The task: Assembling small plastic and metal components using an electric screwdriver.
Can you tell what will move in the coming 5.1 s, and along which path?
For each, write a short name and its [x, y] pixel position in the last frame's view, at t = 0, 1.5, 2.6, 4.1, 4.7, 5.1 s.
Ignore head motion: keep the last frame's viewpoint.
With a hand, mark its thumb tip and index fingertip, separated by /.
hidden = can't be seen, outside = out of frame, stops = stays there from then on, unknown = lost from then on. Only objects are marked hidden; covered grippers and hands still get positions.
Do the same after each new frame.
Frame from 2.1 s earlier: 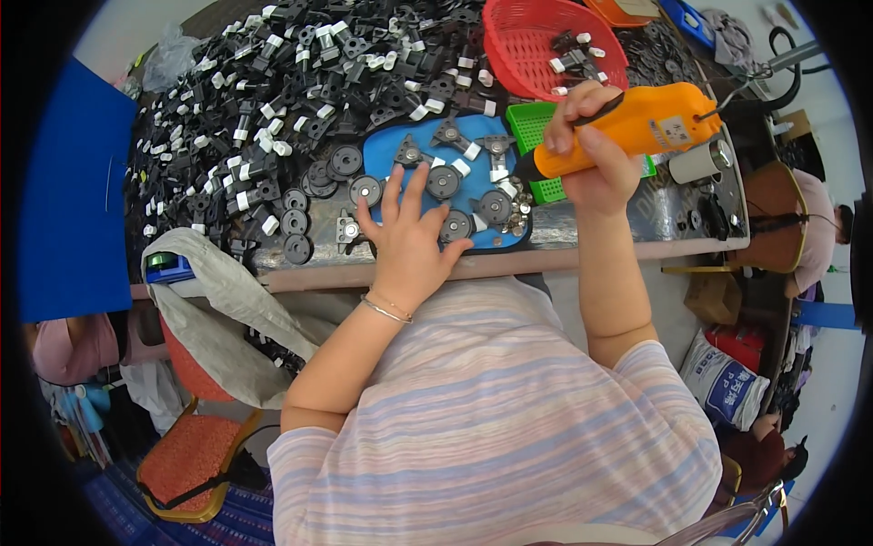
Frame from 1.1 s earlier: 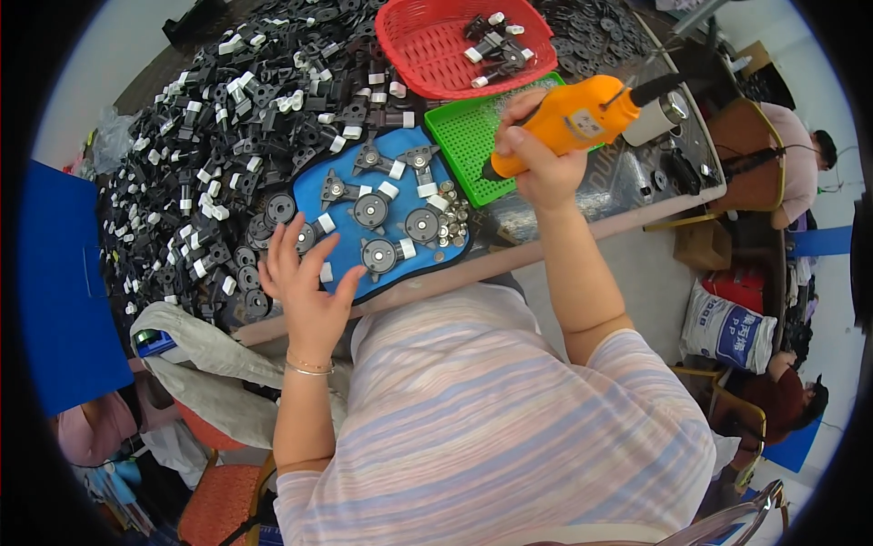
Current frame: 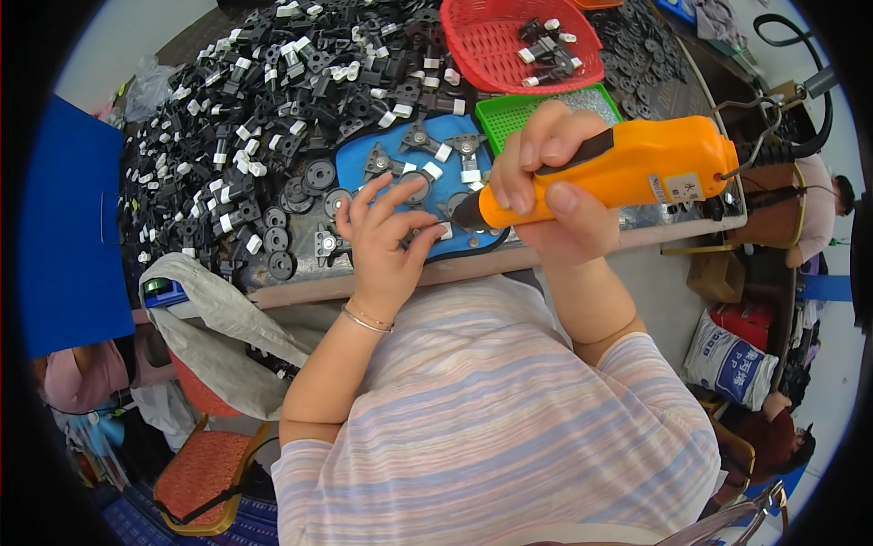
orange electric screwdriver: [617, 167] [524, 177] [523, 180] [309, 185] [475, 101] [574, 142]
black and metal bracket with white tip: [329, 244] [327, 249] [335, 245] hidden [363, 248] [368, 245]
round black plastic disc: [281, 265] [315, 248] [327, 244] [319, 257] [355, 250] [363, 246]
left hand: [437, 229]/[430, 227] [311, 263]/[322, 216] [350, 255]/[320, 230] [346, 250]/[328, 229] [380, 252]/[349, 233] [310, 250]/[287, 241]
right hand: [555, 199]/[553, 153] [483, 211]/[482, 162] [480, 217]/[476, 171] [287, 260]/[269, 230] [414, 146]/[405, 102] [561, 154]/[545, 114]

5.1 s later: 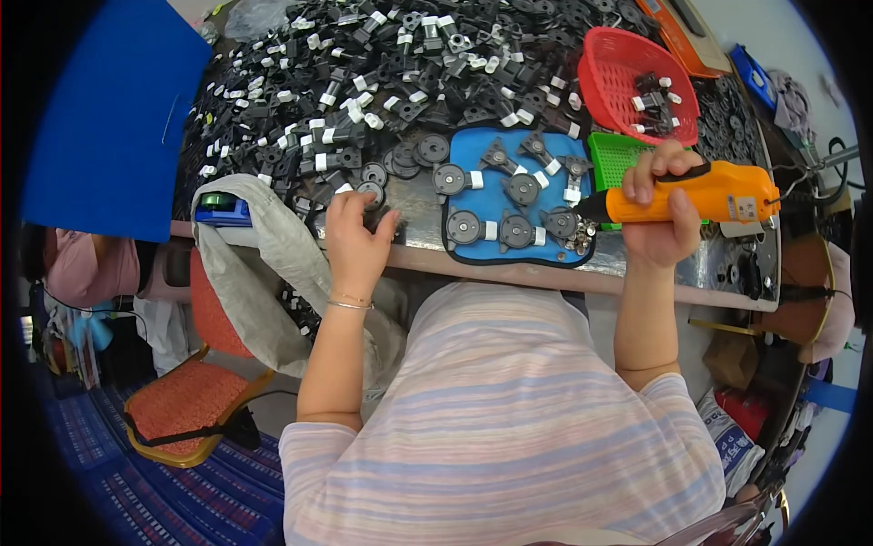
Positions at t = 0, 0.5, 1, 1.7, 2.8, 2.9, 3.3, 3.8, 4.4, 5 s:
orange electric screwdriver: [689, 194] [706, 191] [713, 198] [718, 201] [724, 187] [723, 178] [712, 163] [722, 159] [590, 102] [559, 74]
left hand: [398, 216]/[377, 200] [453, 196]/[440, 166] [422, 171]/[411, 145] [487, 176]/[489, 144] [480, 180]/[483, 145] [477, 180]/[480, 147] [479, 181]/[483, 147] [482, 183]/[485, 144] [493, 181]/[497, 144] [494, 179]/[496, 147]
right hand: [678, 200]/[672, 164] [717, 219]/[700, 151] [722, 223]/[703, 161] [718, 228]/[702, 167] [696, 163]/[707, 154] [695, 155]/[706, 148] [683, 144]/[696, 137] [696, 140]/[703, 134] [526, 116]/[537, 91] [513, 110]/[516, 75]

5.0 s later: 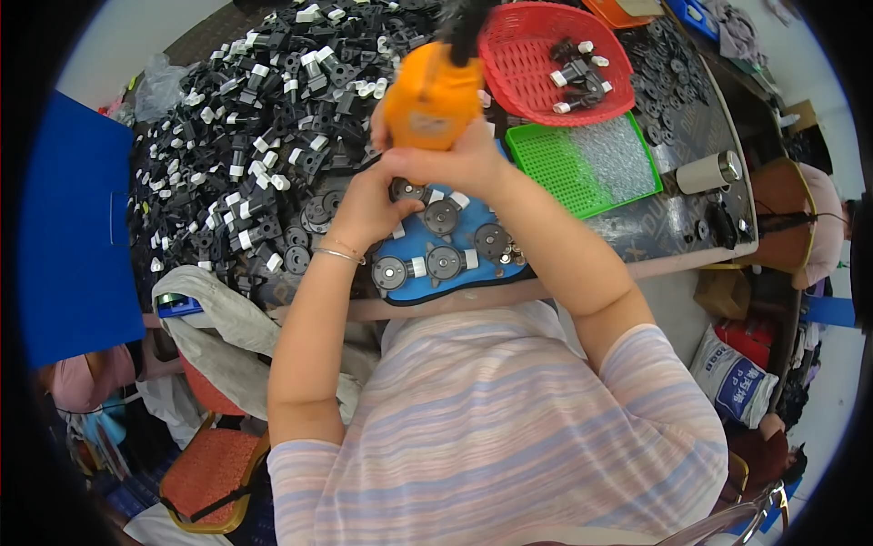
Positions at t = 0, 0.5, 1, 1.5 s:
orange electric screwdriver: [431, 100] [630, 155] [656, 168] [666, 172]
round black plastic disc: hidden [341, 201] [366, 181] [444, 162]
left hand: [417, 205]/[411, 171] [354, 215]/[336, 183] [369, 200]/[365, 159] [434, 183]/[442, 133]
right hand: [386, 163]/[382, 120] [623, 168]/[603, 130] [641, 181]/[622, 144] [645, 188]/[628, 150]

